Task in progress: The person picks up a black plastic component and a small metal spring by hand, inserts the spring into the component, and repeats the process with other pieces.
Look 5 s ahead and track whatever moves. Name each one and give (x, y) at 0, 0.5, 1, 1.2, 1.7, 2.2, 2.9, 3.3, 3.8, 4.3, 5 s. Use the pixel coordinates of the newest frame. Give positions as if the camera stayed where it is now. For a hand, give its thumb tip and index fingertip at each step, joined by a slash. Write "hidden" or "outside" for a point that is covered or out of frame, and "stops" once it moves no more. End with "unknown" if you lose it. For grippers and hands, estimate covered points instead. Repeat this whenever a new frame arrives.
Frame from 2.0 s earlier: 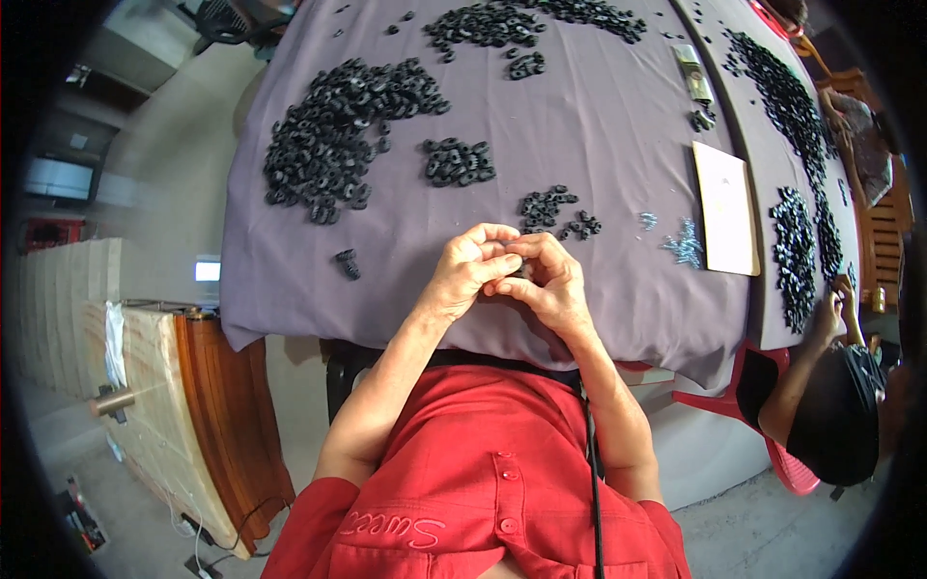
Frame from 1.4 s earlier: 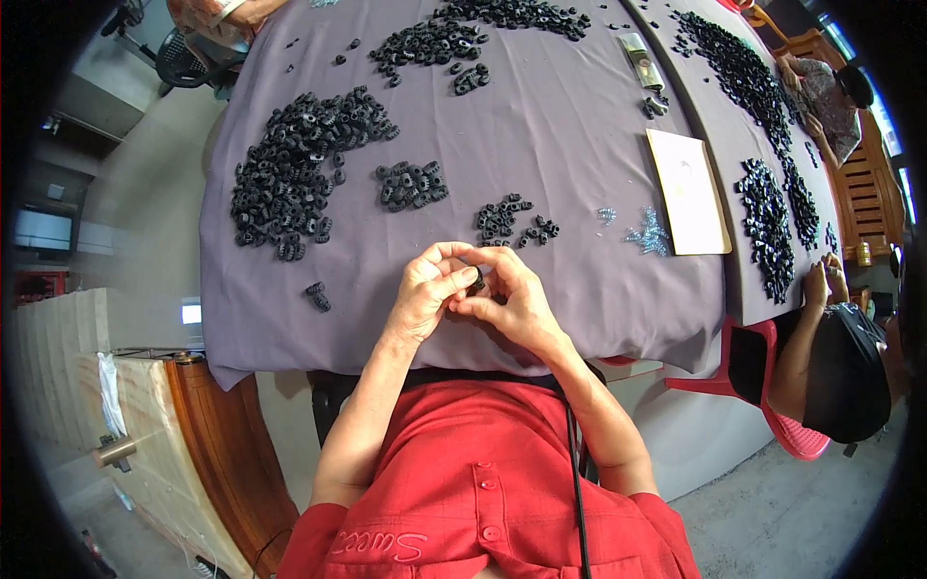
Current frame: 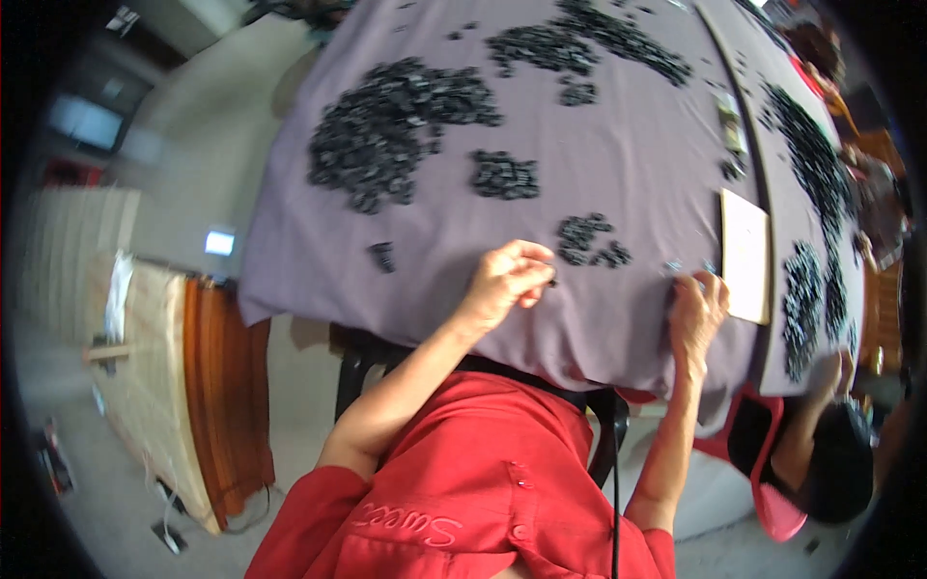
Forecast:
black plastic component: (552, 282) (464, 273) (381, 266) (387, 260) (393, 256) stops
black plastic component: hidden hidden hidden hidden hidden (488, 217) (553, 267) (551, 272) (549, 262) stops
left hand: (545, 267)/(549, 258) (419, 261)/(415, 253) (397, 254)/(391, 242) (403, 251)/(395, 238) (413, 199)/(403, 185) (483, 222)/(486, 214) (547, 260)/(549, 254) (546, 264)/(547, 258) (540, 250)/(542, 249) stops
right hand: (684, 289)/(682, 283) (662, 281)/(663, 279) (650, 287)/(652, 283) (650, 286)/(650, 283) (646, 286)/(648, 282) (646, 286)/(649, 280) (562, 290)/(565, 287) (559, 287)/(563, 283) (567, 289)/(583, 281) (568, 281)/(575, 276) (560, 276)/(563, 271)

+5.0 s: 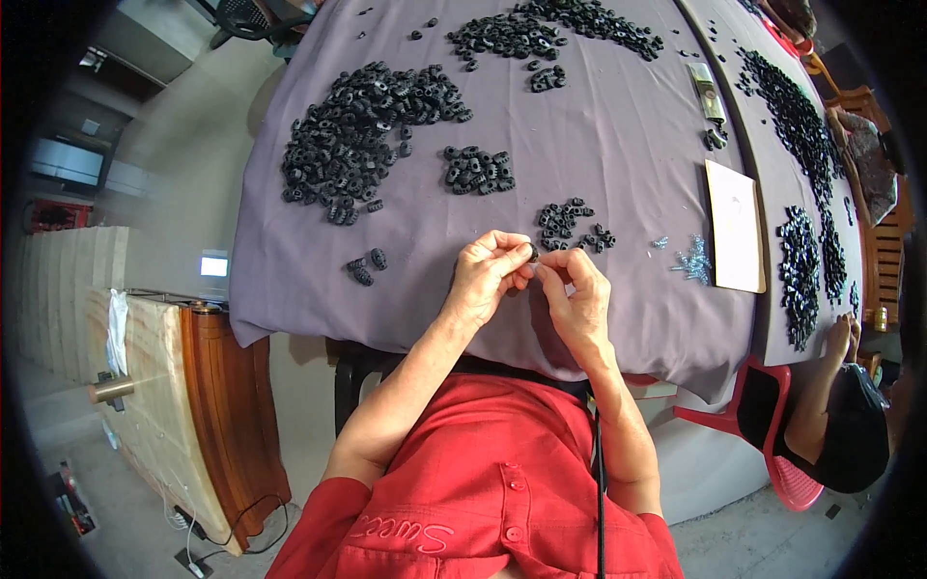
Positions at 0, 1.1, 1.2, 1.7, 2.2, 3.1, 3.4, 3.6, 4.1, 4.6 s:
left hand: (522, 243)/(523, 241) (528, 253)/(530, 254) (529, 253)/(529, 256) (525, 244)/(526, 245) (526, 244)/(525, 245) (529, 250)/(530, 247) stops
right hand: (545, 267)/(547, 262) (535, 273)/(551, 257) (537, 278)/(554, 265) (592, 254)/(584, 241) (556, 272)/(552, 264) (544, 266)/(553, 264) (543, 269)/(554, 267) (543, 270)/(553, 270) (536, 272)/(547, 265) (530, 285)/(536, 252)

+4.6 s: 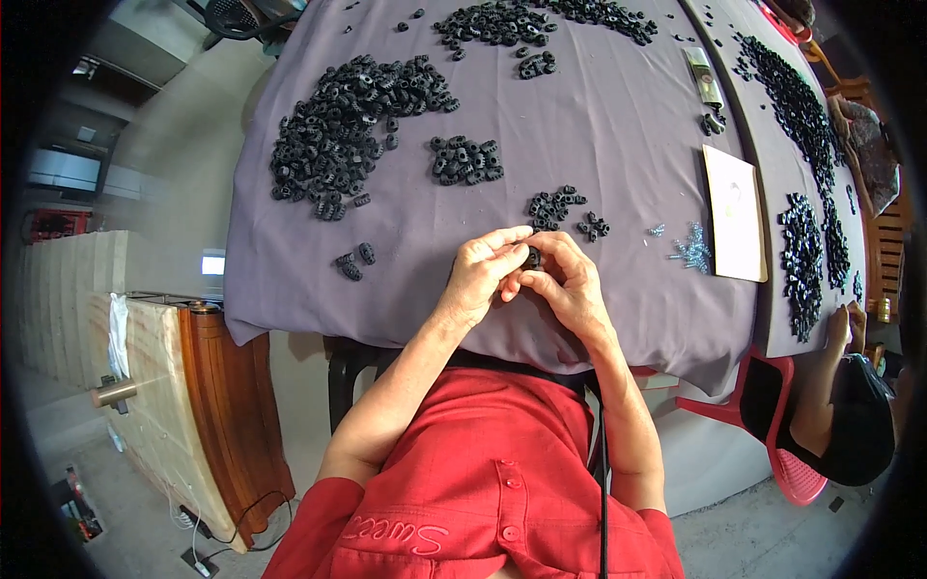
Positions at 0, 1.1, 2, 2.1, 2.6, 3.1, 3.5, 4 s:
black plastic component: (532, 258) (527, 261) (525, 260) (526, 260) (524, 258) (570, 271) hidden hidden
left hand: (523, 246)/(530, 233) (516, 244)/(524, 244) (515, 245)/(525, 244) (515, 245)/(526, 243) (513, 243)/(525, 240) (572, 247)/(583, 249) (613, 261)/(607, 270) (606, 240)/(597, 269)
right hand: (521, 276)/(527, 242) (656, 243)/(660, 234) (658, 237)/(658, 229) (657, 240)/(656, 234) (659, 241)/(655, 232) (626, 265)/(617, 257) (624, 270)/(621, 263) (616, 270)/(621, 258)

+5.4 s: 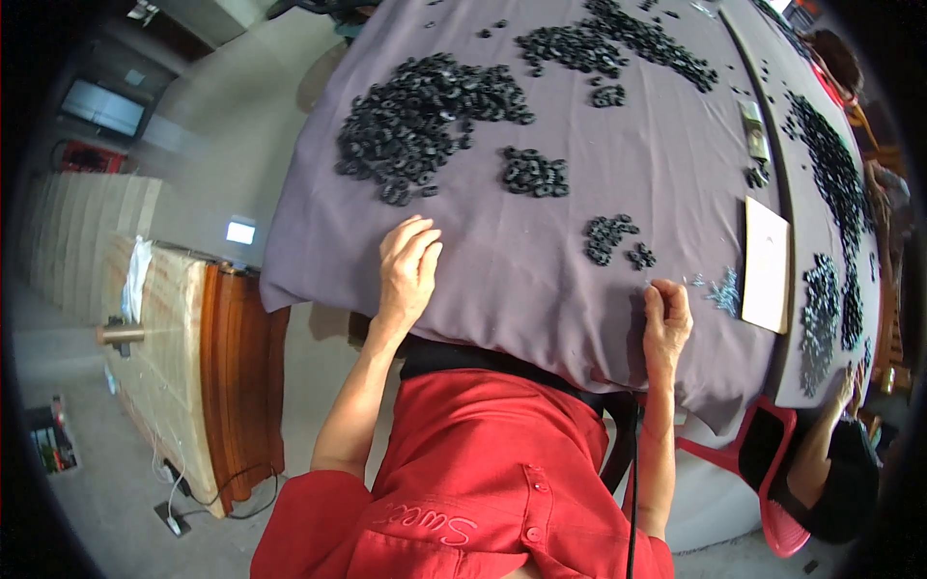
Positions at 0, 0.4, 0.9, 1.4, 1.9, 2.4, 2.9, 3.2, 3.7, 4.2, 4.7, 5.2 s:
black plastic component: hidden hidden hidden hidden (578, 260) (600, 284) (596, 292) (596, 288) (594, 288) (594, 292) (586, 278) (590, 282)
left hand: (436, 244)/(436, 233) (450, 240)/(443, 231) (541, 198)/(543, 184) (543, 197)/(540, 190) (577, 251)/(578, 234) (592, 273)/(597, 268) (592, 284)/(597, 270) (588, 280)/(592, 274) (587, 272)/(589, 273) (591, 278)/(594, 280) (579, 262)/(581, 265) (582, 265)/(585, 270)
right hand: (651, 291)/(653, 288) (648, 289)/(653, 285) (646, 290)/(651, 288) (644, 290)/(649, 286) (640, 293)/(646, 289) (612, 309)/(617, 302) (610, 305)/(614, 299) (608, 301)/(613, 298) (599, 300)/(605, 296) (592, 300)/(607, 299) (636, 268)/(643, 265) (637, 291)/(642, 279)

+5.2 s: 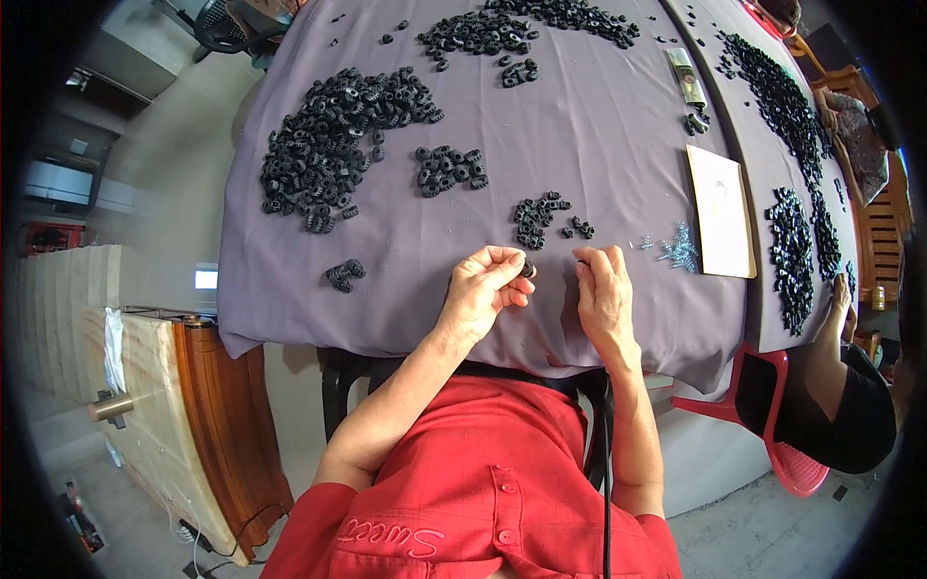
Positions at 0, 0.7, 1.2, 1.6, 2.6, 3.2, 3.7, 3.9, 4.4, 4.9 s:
left hand: (515, 254)/(520, 258) (518, 252)/(526, 252) (522, 265)/(527, 261) (525, 272)/(528, 263) (516, 264)/(525, 252) (520, 267)/(522, 253) (516, 269)/(521, 263) (516, 266)/(523, 263) (528, 262)/(531, 280) (591, 274)/(591, 273)
right hand: (581, 268)/(583, 254) (535, 279)/(538, 276) (533, 282)/(544, 283) (533, 285)/(546, 288) (518, 296)/(522, 263) (521, 290)/(524, 266) (655, 252)/(656, 246) (650, 248)/(649, 238) (634, 257)/(635, 251) (601, 282)/(596, 278)

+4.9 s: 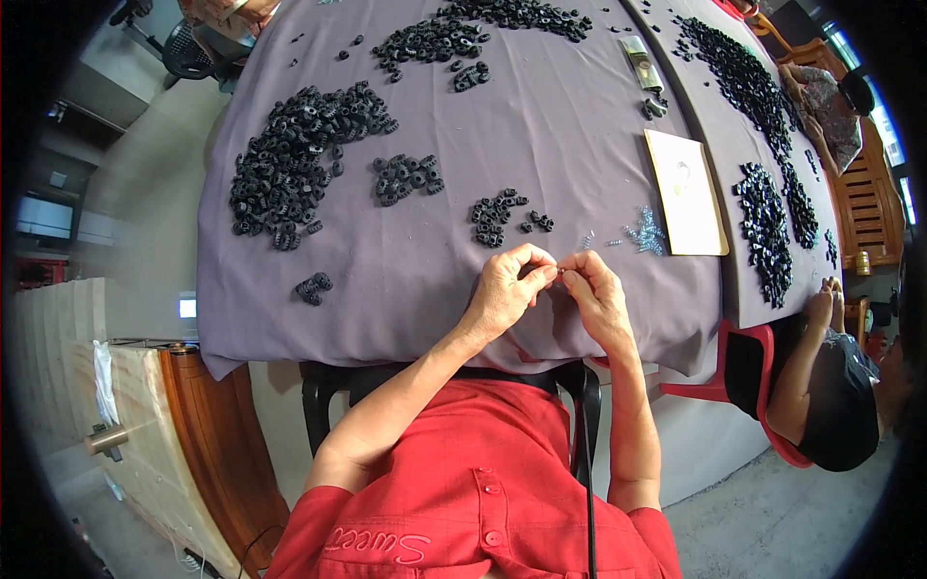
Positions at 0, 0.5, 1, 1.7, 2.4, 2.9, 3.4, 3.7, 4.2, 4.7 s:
black plastic component: hidden hidden hidden hidden hidden (468, 249) (486, 270) (487, 272) (493, 277) (496, 275)
small metal spring: hidden hidden hidden (539, 268) (536, 264) (529, 265) (491, 283) (496, 279) (503, 277) hidden
left hand: (555, 267)/(555, 266) (476, 267)/(472, 262) (349, 281)/(349, 271) (451, 234)/(450, 228) (449, 192)/(437, 182) (462, 236)/(464, 239) (474, 257)/(479, 259) (477, 262)/(483, 258) (483, 272)/(489, 254) (485, 268)/(488, 268)
right hand: (566, 274)/(561, 271) (570, 265)/(567, 272) (550, 261)/(549, 268) (546, 266)/(549, 269) (544, 267)/(549, 269) (536, 268)/(540, 268) (498, 285)/(503, 280) stops

